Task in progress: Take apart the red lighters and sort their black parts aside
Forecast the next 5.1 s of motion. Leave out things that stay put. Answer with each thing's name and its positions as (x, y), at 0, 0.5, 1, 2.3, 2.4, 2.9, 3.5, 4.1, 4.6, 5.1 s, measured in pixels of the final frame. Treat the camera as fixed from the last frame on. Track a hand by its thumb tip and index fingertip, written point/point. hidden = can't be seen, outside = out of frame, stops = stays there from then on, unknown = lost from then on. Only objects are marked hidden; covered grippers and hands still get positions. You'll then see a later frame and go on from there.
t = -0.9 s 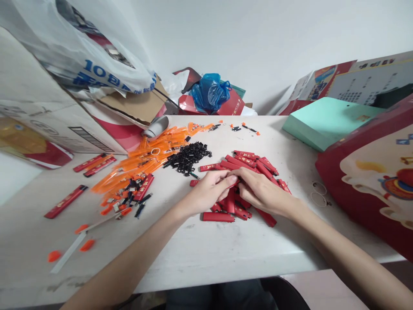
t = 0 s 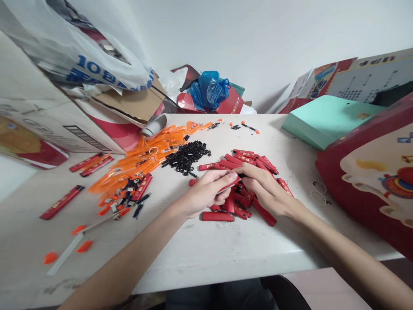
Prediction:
red lighter: (228, 184) (220, 181) (218, 183) (223, 187) (223, 187) (223, 189) (222, 188) (218, 182) (216, 187) (215, 186)
left hand: (240, 175)/(235, 186) (231, 167)/(236, 175) (227, 167)/(228, 184) (248, 189)/(244, 190) (248, 189)/(244, 190) (246, 189)/(242, 191) (245, 191)/(243, 191) (236, 181)/(233, 175) (234, 183)/(226, 182) (240, 187)/(226, 192)
right hand: (246, 179)/(231, 181) (262, 151)/(267, 161) (255, 163)/(255, 167) (237, 182)/(243, 181) (238, 181)/(243, 180) (239, 186)/(248, 187) (240, 186)/(249, 190) (242, 184)/(256, 189) (232, 194)/(243, 204) (236, 192)/(237, 205)

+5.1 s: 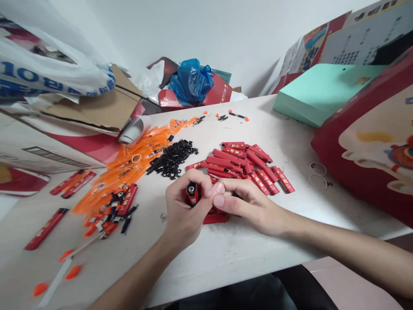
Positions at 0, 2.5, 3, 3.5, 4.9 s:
red lighter: (193, 194) hidden (176, 154) (238, 139) (226, 158)
right hand: (211, 201)/(218, 214) (153, 136)/(164, 145) (175, 167)/(178, 162) (241, 142)/(238, 143) (219, 160)/(227, 166)

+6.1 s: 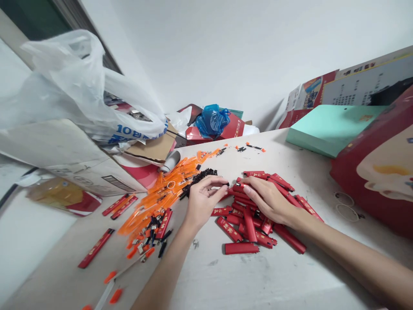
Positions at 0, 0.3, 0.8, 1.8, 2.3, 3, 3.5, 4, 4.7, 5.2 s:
left hand: (228, 188)/(227, 184) (232, 190)/(235, 184) (230, 188)/(232, 183) (216, 184)/(218, 178) (208, 191)/(211, 190) (219, 186)/(219, 186) (236, 192)/(231, 186) (235, 192)/(234, 185) (237, 192)/(235, 187) (235, 191)/(235, 191)
right hand: (246, 190)/(238, 190) (243, 194)/(236, 186) (243, 195)/(235, 183) (246, 189)/(242, 179) (246, 189)/(244, 179) (246, 190)/(242, 179) (243, 198)/(237, 188) stops

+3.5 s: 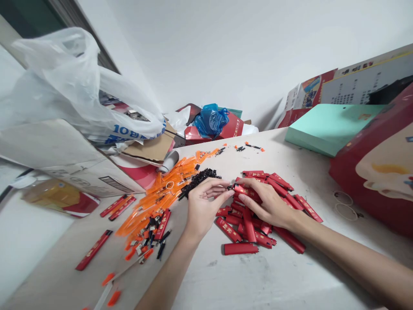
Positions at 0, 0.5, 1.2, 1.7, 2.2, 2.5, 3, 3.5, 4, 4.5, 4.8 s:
left hand: (235, 192)/(230, 187) (234, 192)/(233, 186) (236, 192)/(234, 188) (234, 192)/(234, 192) (236, 193)/(236, 193) (237, 193)/(237, 192) (237, 194)/(236, 192) (238, 193)/(235, 185) stops

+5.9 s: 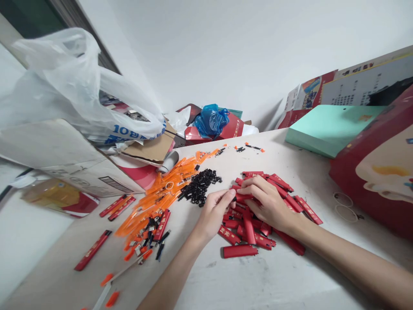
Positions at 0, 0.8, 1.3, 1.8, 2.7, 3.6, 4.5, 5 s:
red lighter: (244, 197) (244, 198) (283, 159) (281, 166) hidden (279, 173) stops
red lighter: hidden hidden hidden hidden (258, 174) (259, 178) (259, 183) (252, 193)
left hand: (236, 191)/(234, 206) (235, 192)/(235, 208) (214, 190)/(216, 188) (223, 197)/(221, 198) (224, 189)/(229, 182) (214, 190)/(220, 191) (223, 184)/(220, 179) (240, 193)/(239, 191)
right hand: (248, 194)/(239, 196) (248, 195)/(239, 199) (274, 157)/(276, 162) (276, 167)/(278, 166) (257, 176)/(260, 183) (254, 182)/(254, 179) (252, 186)/(251, 184) (245, 201)/(237, 187)

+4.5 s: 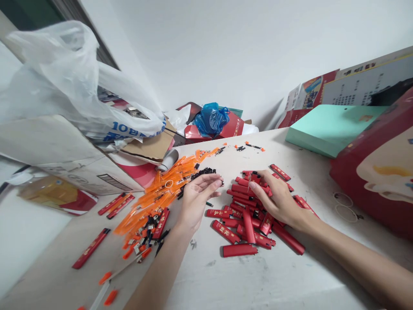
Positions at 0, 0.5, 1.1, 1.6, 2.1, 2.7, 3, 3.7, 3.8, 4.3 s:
red lighter: (259, 182) (252, 192) (250, 192) stops
left hand: (222, 183)/(219, 178) (240, 192)/(240, 190) (238, 195)/(239, 188) (237, 193)/(234, 186) (235, 191)/(233, 184) (235, 190)/(232, 184) (235, 190)/(233, 184) (235, 190)/(233, 183) (235, 191)/(234, 184) (237, 193)/(237, 185)
right hand: (252, 186)/(251, 184) (245, 200)/(237, 186) (244, 198)/(238, 188) (247, 194)/(242, 186) (246, 192)/(239, 189) (243, 196)/(238, 186) (243, 196)/(238, 185) (246, 193)/(236, 185) (247, 193)/(236, 186) (247, 192)/(243, 197)

